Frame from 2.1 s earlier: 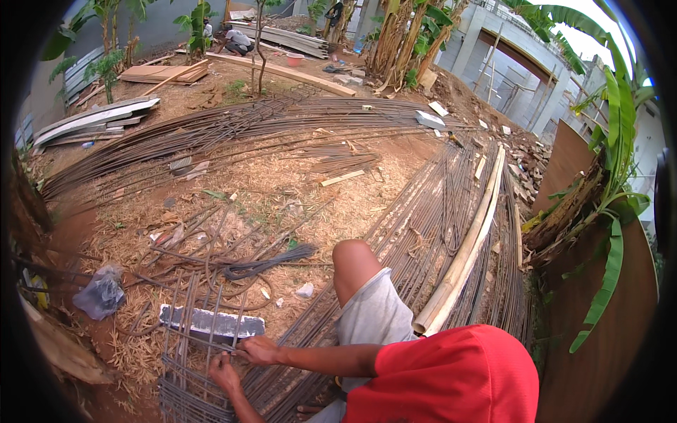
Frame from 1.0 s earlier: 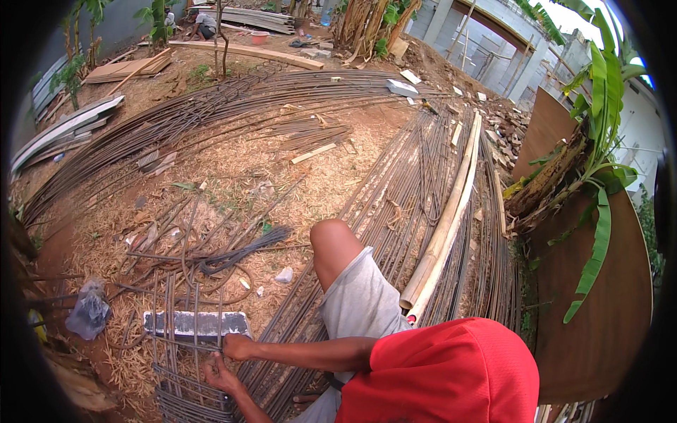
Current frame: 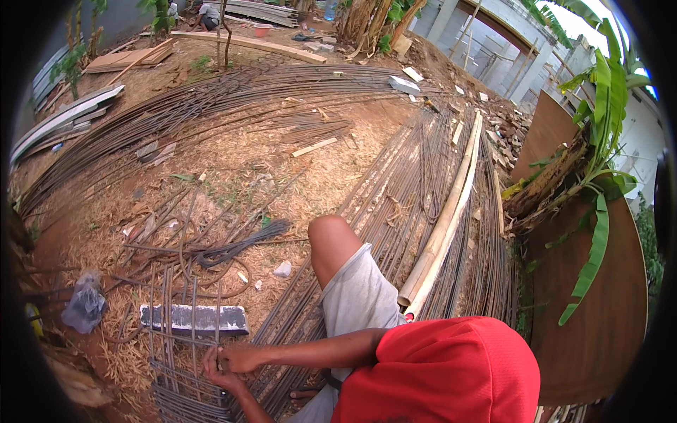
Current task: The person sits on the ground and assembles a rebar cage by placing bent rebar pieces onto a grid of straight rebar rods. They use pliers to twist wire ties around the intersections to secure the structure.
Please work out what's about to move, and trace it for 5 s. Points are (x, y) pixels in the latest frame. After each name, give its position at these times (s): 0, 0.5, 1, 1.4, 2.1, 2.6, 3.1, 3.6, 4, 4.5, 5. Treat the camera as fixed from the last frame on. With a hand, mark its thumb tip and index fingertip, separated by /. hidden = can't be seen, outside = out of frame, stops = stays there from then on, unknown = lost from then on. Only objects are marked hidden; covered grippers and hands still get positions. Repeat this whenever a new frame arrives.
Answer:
narrow bent rebar loop: hidden hidden hidden hidden (317, 267) (317, 267) (328, 263) (335, 261) (339, 255) (358, 227) hidden
left hand: (221, 353)/(216, 351) (220, 351)/(216, 349) (213, 346)/(212, 344) (213, 347)/(213, 345) (216, 332)/(222, 342) (213, 333)/(219, 342) (207, 339)/(209, 344) (202, 347)/(206, 352) (206, 344)/(210, 350) (210, 339)/(217, 347) (214, 329)/(216, 337)
right hand: (226, 365)/(227, 358) (221, 342)/(223, 338) (224, 345)/(226, 342) (224, 346)/(228, 342) (232, 343)/(238, 351) (289, 337)/(290, 336) (320, 198)/(316, 196) (346, 289)/(362, 267) (353, 278)/(360, 272) (367, 271)/(373, 265) (362, 247)/(364, 243)

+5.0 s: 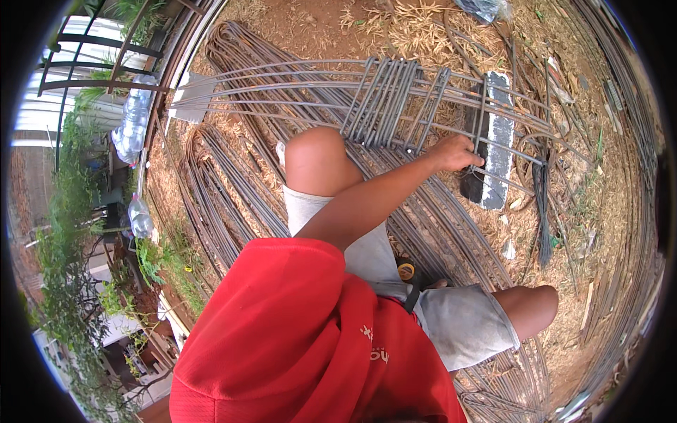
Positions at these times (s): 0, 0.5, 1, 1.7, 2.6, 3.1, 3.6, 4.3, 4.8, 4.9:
pliers with black and yellow handles: hidden hidden hidden hidden (248, 152) (238, 151) (174, 103) (516, 135) (527, 183) (526, 200)
left hand: (481, 164)/(468, 159) (484, 168)/(470, 152) (219, 112)/(221, 112) (255, 161)/(246, 165) (258, 155)/(258, 159) (231, 163)/(235, 166) (193, 126)/(193, 121) (444, 117)/(444, 109) (491, 178)/(488, 173) (492, 147)/(480, 148)
right hand: (491, 333)/(492, 334) (593, 287)/(595, 280) (532, 217)/(534, 211) (516, 222)/(519, 218) (530, 231)/(535, 220) unknown

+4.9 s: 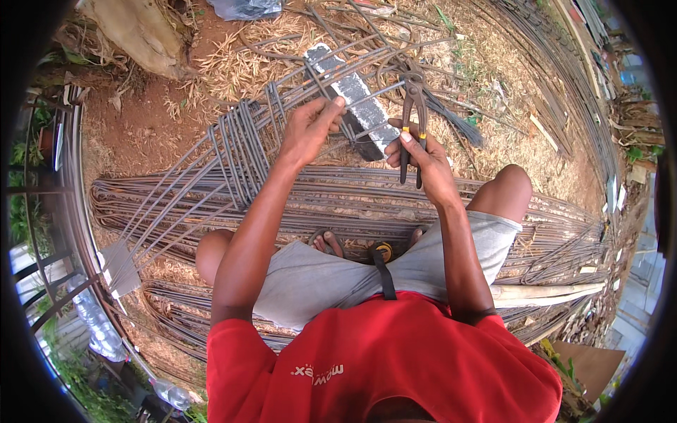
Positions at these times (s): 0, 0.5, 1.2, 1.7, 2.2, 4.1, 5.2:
pliers with black and yellow handles: (414, 124) (381, 167) (369, 179) (374, 176) (371, 173) (385, 161) (386, 111)
left hand: (349, 113)/(344, 120) (356, 127)/(338, 129) (354, 125)/(350, 135) (354, 124)/(350, 133) (354, 121)/(351, 137) (376, 130)/(355, 143) (356, 99)/(353, 110)
right hand: (402, 137)/(391, 130) (386, 183)/(390, 174) (359, 189)/(364, 195) (376, 187)/(381, 195) (367, 175)/(372, 186) (379, 178)/(393, 192) (384, 130)/(397, 130)

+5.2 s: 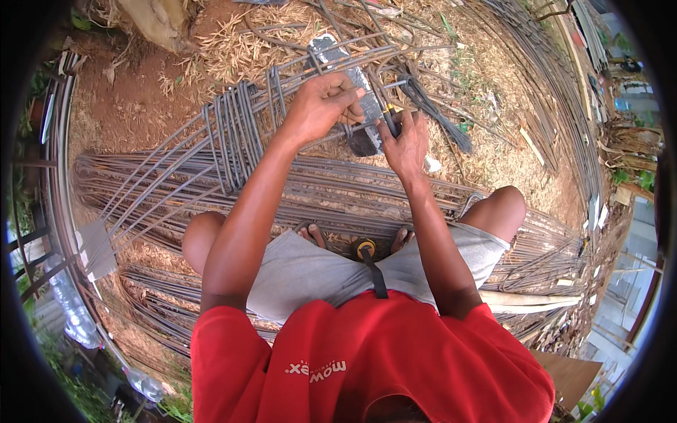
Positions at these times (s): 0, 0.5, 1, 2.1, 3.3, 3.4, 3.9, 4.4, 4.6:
thin tie wire: hidden (349, 105) (336, 95) (366, 102) (357, 109) (382, 84) (345, 119) (451, 71) (464, 64)
left hand: (361, 91)/(356, 101) (342, 58)/(344, 70) (303, 42)/(324, 36) (348, 65)/(353, 65) (357, 50)/(374, 52) (351, 50)/(365, 54) (325, 53)/(341, 55) (232, 65)/(200, 62) (248, 114)/(195, 111)
right hand: (380, 126)/(394, 128) (353, 131)/(337, 142) (352, 117)/(337, 127) (381, 123)/(366, 131) (365, 137)/(354, 146) (406, 109)/(388, 114) (374, 147)/(363, 162) (449, 96)/(433, 97) (469, 103)/(450, 103)

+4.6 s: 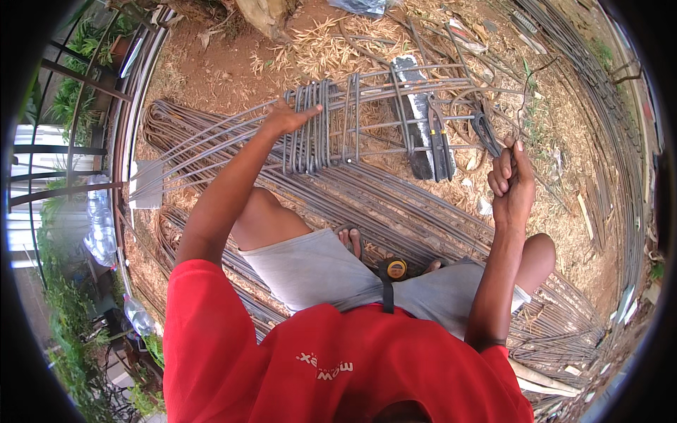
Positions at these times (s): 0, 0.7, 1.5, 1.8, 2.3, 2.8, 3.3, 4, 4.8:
bunch of rebar stirrups: (307, 129) (293, 116) (219, 153) stops
rectangular rebar stirrup: (347, 118) (347, 118) (347, 118) (329, 116) (262, 140) stops
rectangular rebar stirrup: (357, 117) (357, 117) (357, 117) (357, 117) (357, 117) (354, 116) (342, 115) stops
thin tie wire: (524, 106) (501, 132) (465, 137) (459, 142) (453, 146) (430, 161) (395, 195) (364, 160) (354, 155)
left hand: (324, 109)/(278, 94) (297, 128)/(267, 110) (330, 120)/(320, 123) (321, 127)/(316, 129) (313, 144)/(306, 121) (358, 165)/(358, 148) (354, 163)/(353, 146) (355, 157)/(354, 137) (356, 157)/(358, 148)
right hand: (522, 145)/(505, 141) (506, 154)/(494, 154) (468, 147)/(461, 144) (467, 149)/(460, 147) (459, 155)/(452, 148) (436, 166)/(430, 168) (397, 199)/(396, 209) (373, 162)/(370, 168) (359, 162)/(356, 160)

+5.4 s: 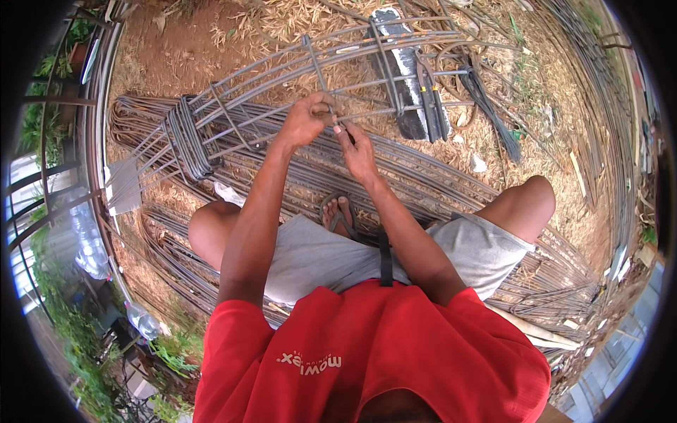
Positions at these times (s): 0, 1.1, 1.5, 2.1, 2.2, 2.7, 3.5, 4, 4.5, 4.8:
left hand: (337, 119)/(336, 109) (340, 115)/(340, 117) (336, 140)/(338, 133) (328, 135)/(322, 122) (326, 133)/(322, 119) (321, 124)/(312, 110) (322, 114)/(319, 114) (326, 110)/(327, 116) (330, 123)/(326, 126) (330, 130)/(329, 123)
right hand: (337, 129)/(342, 123) (335, 127)/(336, 122) (338, 132)/(337, 124) (335, 127)/(336, 126) (335, 126)/(337, 125) (333, 127)/(337, 127) (334, 129)/(338, 130) (334, 129)/(338, 128) (339, 131)/(337, 136) (336, 146)/(329, 148)

